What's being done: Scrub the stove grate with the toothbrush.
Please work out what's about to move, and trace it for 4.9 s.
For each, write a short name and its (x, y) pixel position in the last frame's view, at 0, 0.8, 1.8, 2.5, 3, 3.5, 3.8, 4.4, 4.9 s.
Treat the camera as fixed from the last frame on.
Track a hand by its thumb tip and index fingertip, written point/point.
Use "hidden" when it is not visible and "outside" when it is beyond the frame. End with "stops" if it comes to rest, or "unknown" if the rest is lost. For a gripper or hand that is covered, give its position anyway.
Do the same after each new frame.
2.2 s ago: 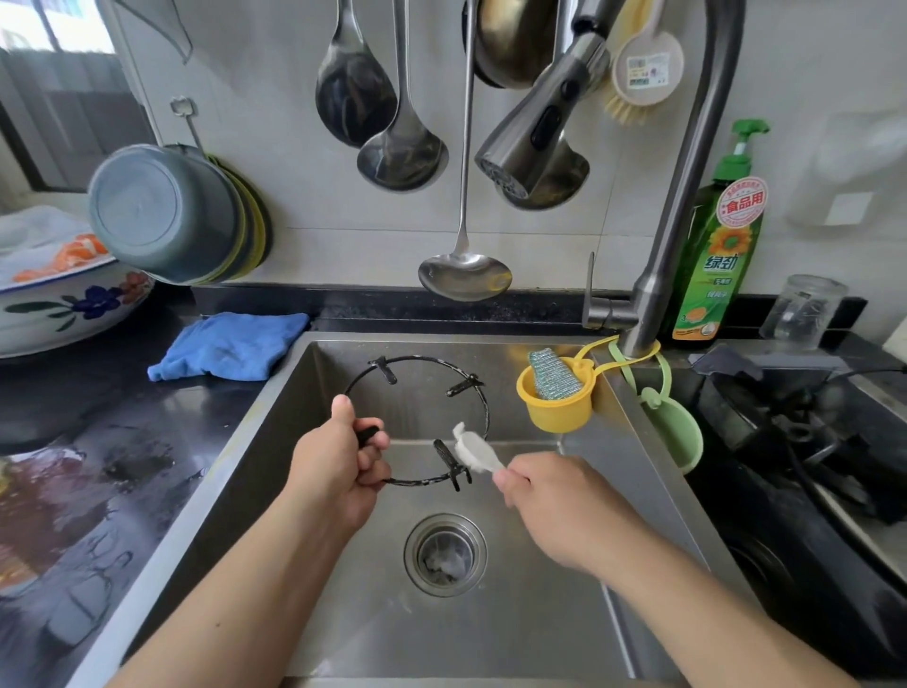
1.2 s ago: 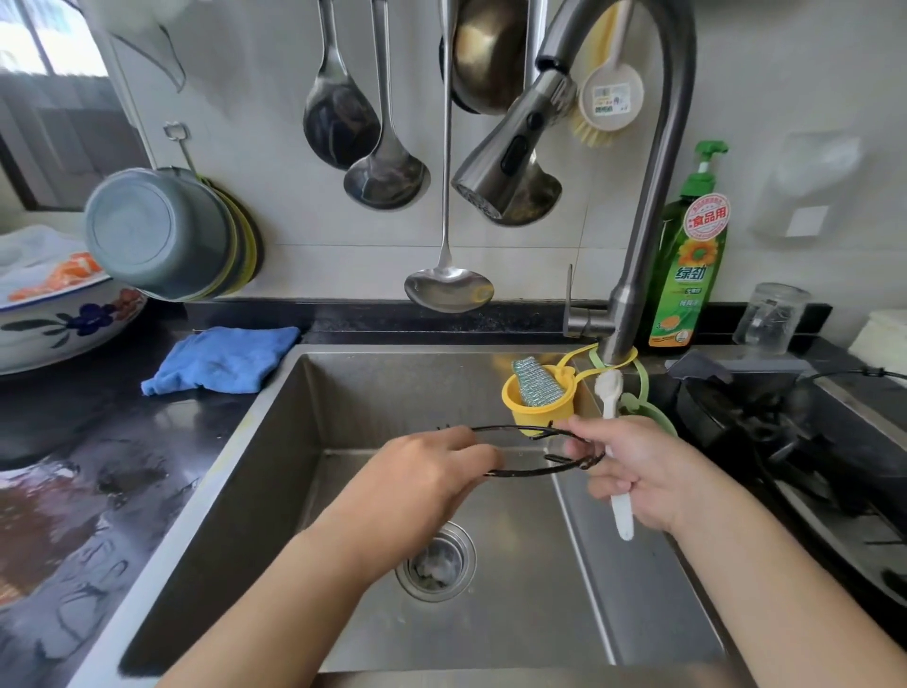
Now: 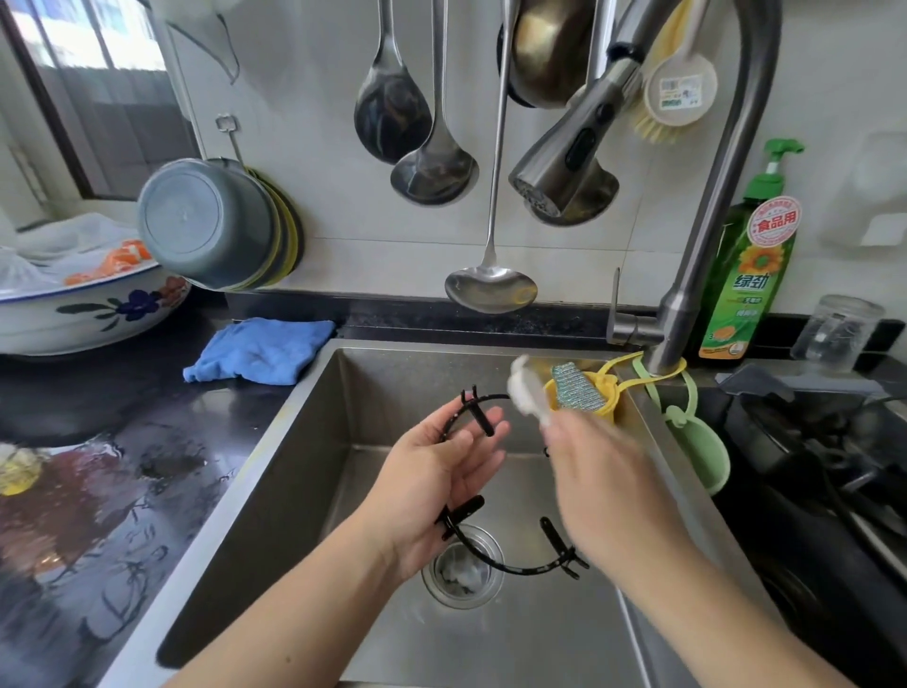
black ring stove grate: (513, 484) (536, 535) (524, 502) (515, 482) (524, 483) (499, 473) (469, 445) (483, 448) (474, 452)
white toothbrush: (539, 404) (509, 421) (507, 423) (553, 416) (503, 398) (546, 402) (557, 407) (531, 397) (514, 417)
left hand: (470, 440)/(481, 399) (509, 472)/(540, 439) (490, 458)/(499, 402) (482, 443)/(492, 391) (490, 442)/(502, 392) (465, 429)/(474, 384) (419, 412)/(424, 370) (432, 413)/(441, 373) (427, 414)/(434, 376)
right hand: (556, 419)/(553, 454) (521, 433)/(527, 467) (519, 433)/(532, 468) (556, 434)/(543, 371) (523, 429)/(508, 355) (564, 433)/(543, 362) (580, 428)/(551, 373) (558, 425)/(532, 372) (547, 436)/(517, 385)

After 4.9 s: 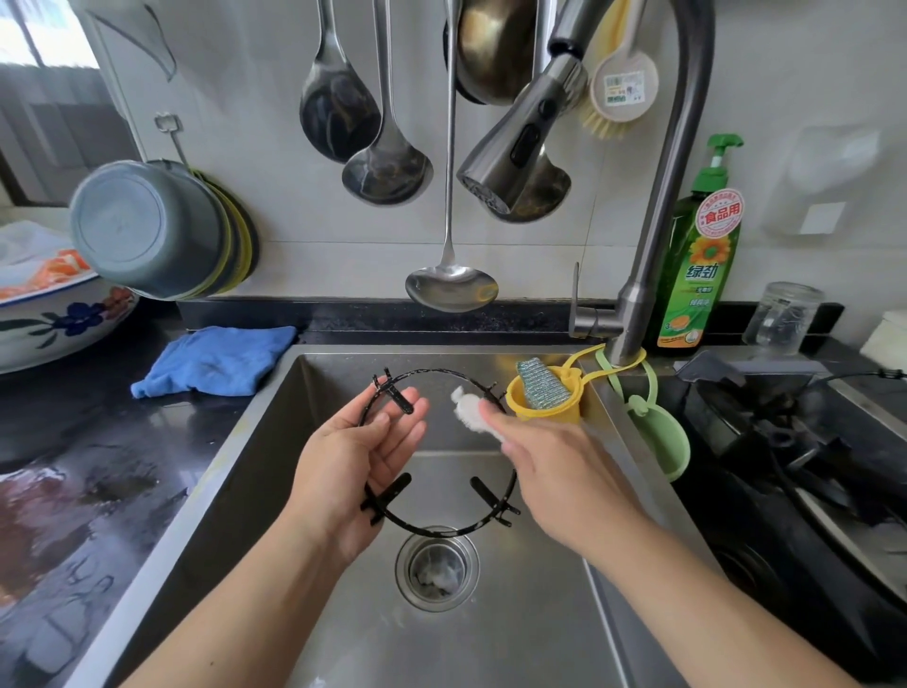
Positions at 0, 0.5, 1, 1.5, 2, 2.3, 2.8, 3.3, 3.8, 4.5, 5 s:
black ring stove grate: (438, 452) (444, 419) (500, 512) (482, 486) (470, 478) (470, 467) (491, 495) (433, 469) (449, 478) (448, 487) (430, 478)
white toothbrush: (476, 416) (553, 453) (563, 407) (481, 419) (516, 405) (520, 404) (452, 423) (513, 412) (510, 406) (496, 427) (461, 466)
left hand: (389, 417)/(395, 378) (391, 418)/(391, 385) (443, 447)/(459, 447) (433, 443)/(453, 433) (415, 437)/(438, 429) (420, 432)/(444, 426) (441, 448)/(464, 450) (363, 396)/(389, 406) (374, 400)/(400, 425) (380, 401)/(406, 429) (361, 396)/(388, 423)
right hand: (510, 432)/(478, 383) (526, 427)/(513, 448) (549, 415)/(561, 469) (492, 433)/(499, 459) (524, 417)/(526, 454) (525, 416)/(530, 454) (460, 438)/(468, 479) (531, 419)/(554, 460) (522, 414)/(536, 450) (509, 427)/(528, 463) (477, 460)/(511, 493)

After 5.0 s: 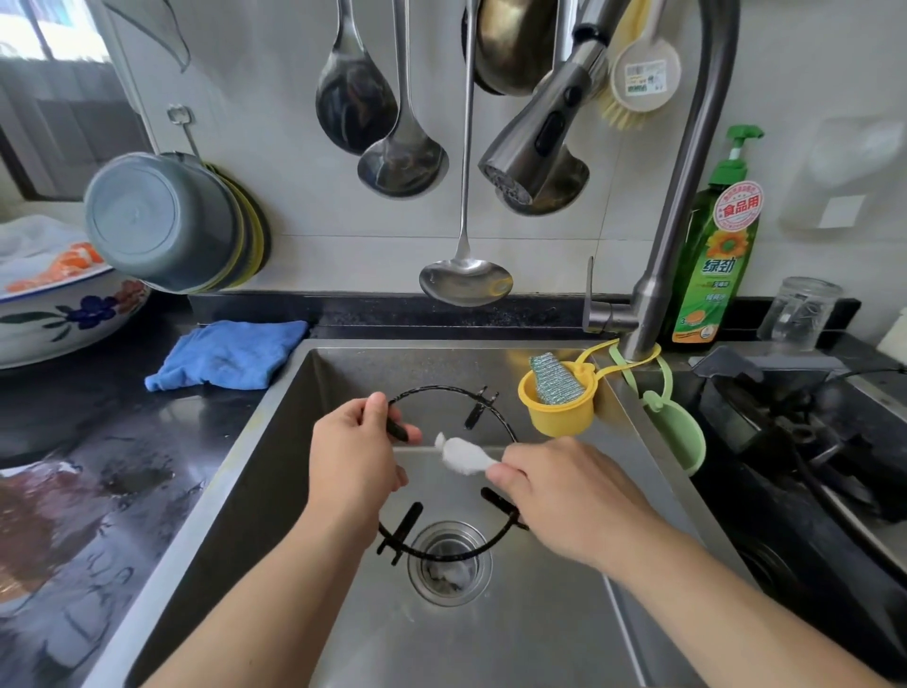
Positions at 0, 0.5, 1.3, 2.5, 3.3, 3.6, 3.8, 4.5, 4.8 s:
black ring stove grate: (445, 472) (465, 471) (460, 432) (492, 471) (479, 468) (473, 463) (480, 488) (470, 469) (473, 477)
white toothbrush: (478, 460) (513, 411) (570, 428) (535, 401) (532, 392) (555, 404) (547, 406) (467, 425) (476, 412)
left hand: (376, 390)/(402, 417) (388, 391)/(415, 418) (374, 406)/(399, 412) (434, 420)/(455, 415) (405, 412)/(424, 411) (395, 426)/(414, 414) (418, 413)/(442, 421) (399, 399)/(415, 391) (407, 397)/(425, 392)
right hand: (493, 454)/(528, 487) (522, 417)/(547, 459) (540, 416)/(527, 456) (546, 426)/(542, 443) (549, 412)/(556, 453) (545, 420)/(538, 445) (543, 424)/(545, 452) (507, 468)/(474, 379) (513, 460)/(484, 374)

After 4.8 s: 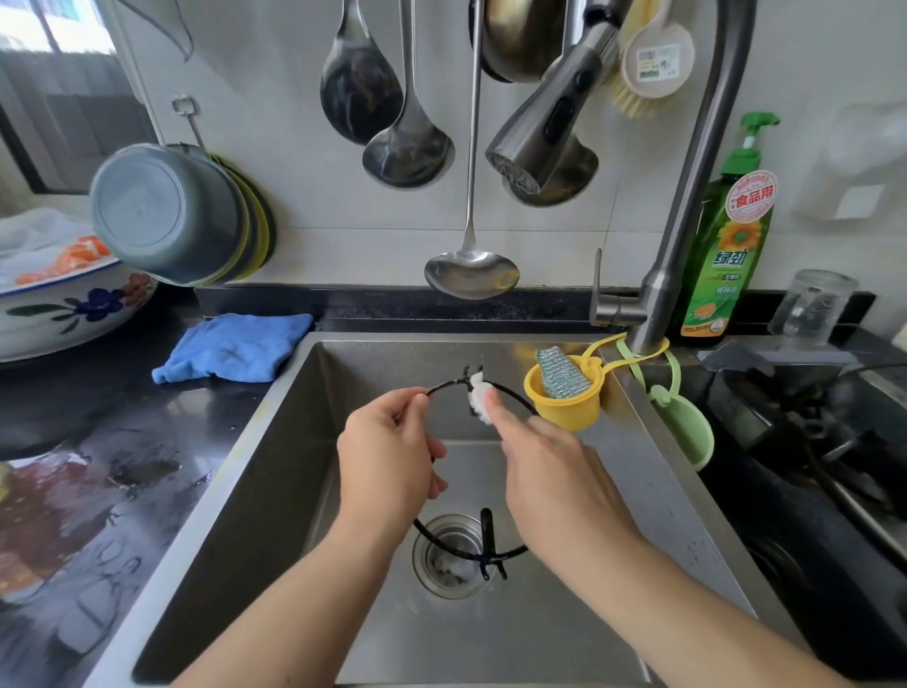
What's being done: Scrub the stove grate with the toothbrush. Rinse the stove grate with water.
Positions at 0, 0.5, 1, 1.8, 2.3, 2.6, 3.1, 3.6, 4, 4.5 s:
black ring stove grate: (480, 470) (487, 476) (483, 464) (445, 437) (433, 443) (431, 451) (422, 458) (402, 492) (418, 494) hidden
white toothbrush: (483, 404) (511, 382) (510, 389) (488, 427) (504, 448) (608, 353) (537, 360) (523, 373) (523, 373) (468, 361)
left hand: (414, 389)/(432, 384) (424, 391)/(442, 388) (425, 388)/(441, 383) (374, 385)/(394, 381) (360, 401)/(382, 401) (364, 409)/(389, 421) (376, 403)/(393, 411) (390, 428)/(401, 432) (403, 431)/(409, 438) (393, 453)/(404, 448)
right hand: (521, 454)/(492, 366) (543, 423)/(523, 342) (534, 426)/(515, 358) (511, 446)/(482, 384) (511, 460)/(483, 413) (605, 345)/(594, 336) (535, 353)/(542, 355) (552, 320)/(560, 315) (563, 325)/(556, 299) (470, 360)/(467, 354)

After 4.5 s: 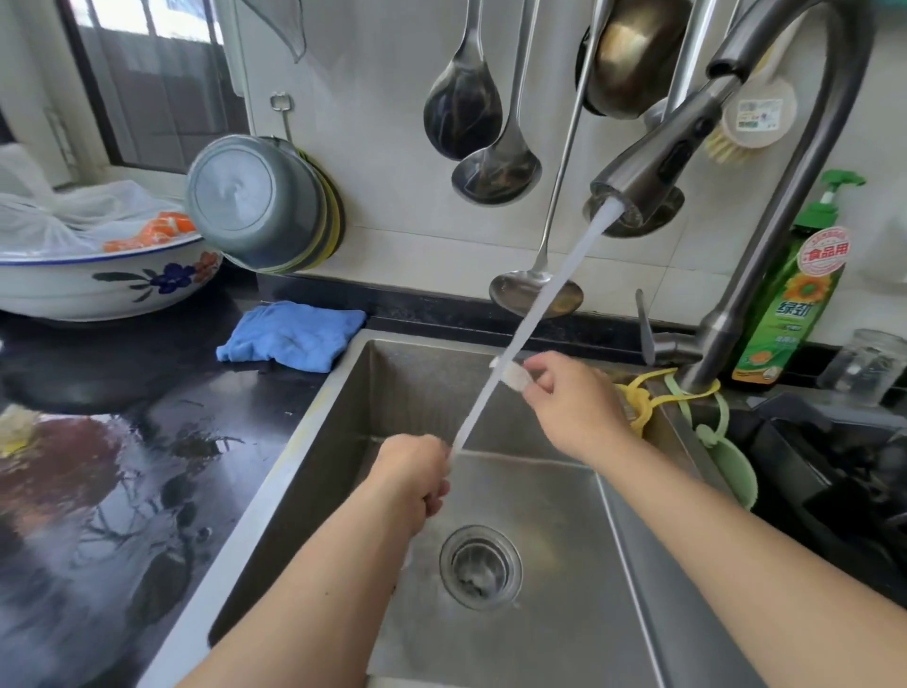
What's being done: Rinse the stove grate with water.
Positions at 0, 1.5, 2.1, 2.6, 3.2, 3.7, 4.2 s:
black ring stove grate: hidden (394, 538) (402, 532) (404, 532) (434, 522) (438, 552) (448, 557)
white toothbrush: (527, 383) (453, 557) (477, 567) (434, 527) (559, 439) (597, 387) (598, 399)
left hand: (440, 463)/(451, 460) (398, 427)/(417, 438) (413, 425)/(429, 442) (417, 425)/(435, 444) (437, 469)/(456, 466) (435, 474)/(459, 475) (449, 487)/(456, 485)
right hand: (526, 381)/(522, 375) (421, 508)/(408, 509) (418, 484)/(411, 503) (430, 492)/(413, 472) (569, 385)/(563, 373) (585, 348)/(583, 340) (641, 294)/(617, 314)

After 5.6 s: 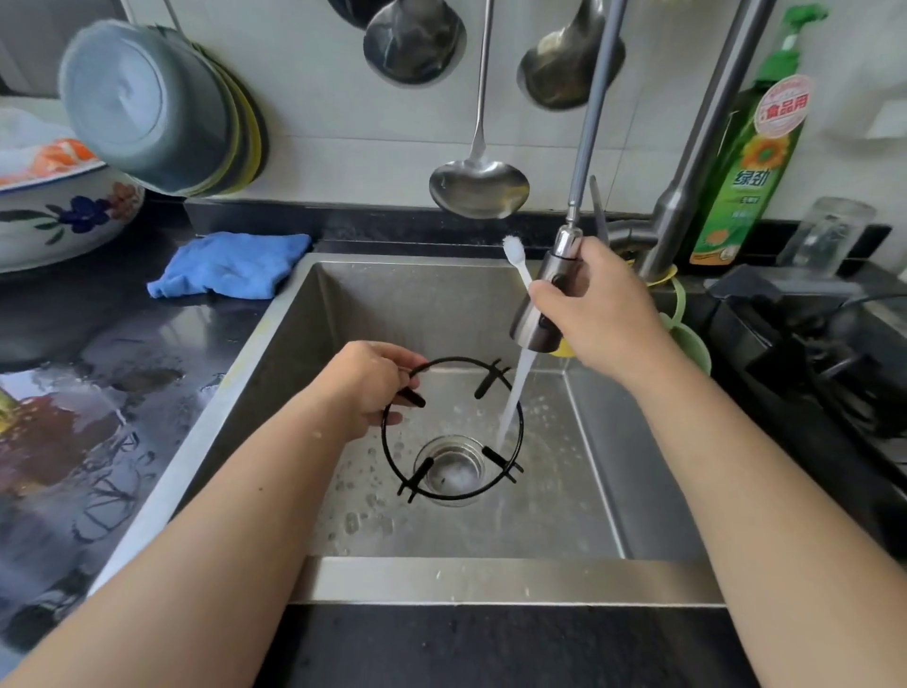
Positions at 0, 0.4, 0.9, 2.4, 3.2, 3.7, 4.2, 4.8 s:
black ring stove grate: (452, 428) (457, 416) (465, 423) (474, 418) (433, 420) (461, 439) (475, 419) (456, 364)
steel pull-out faucet spray head: (548, 292) (556, 292) (539, 293) (502, 297) (571, 289) (498, 286) (515, 288) (523, 295)
left hand: (401, 377)/(428, 370) (401, 373)/(423, 361) (405, 379)/(429, 370) (444, 371)/(448, 350) (429, 366)/(424, 375) (450, 405)/(459, 396) (434, 382)/(448, 374) (393, 364)/(393, 346)
right hand: (536, 281)/(554, 281) (544, 278)/(561, 281) (526, 286)/(528, 275) (480, 280)/(495, 275) (548, 275)/(569, 277) (483, 272)/(497, 271) (497, 275)/(515, 273) (498, 281)/(523, 285)

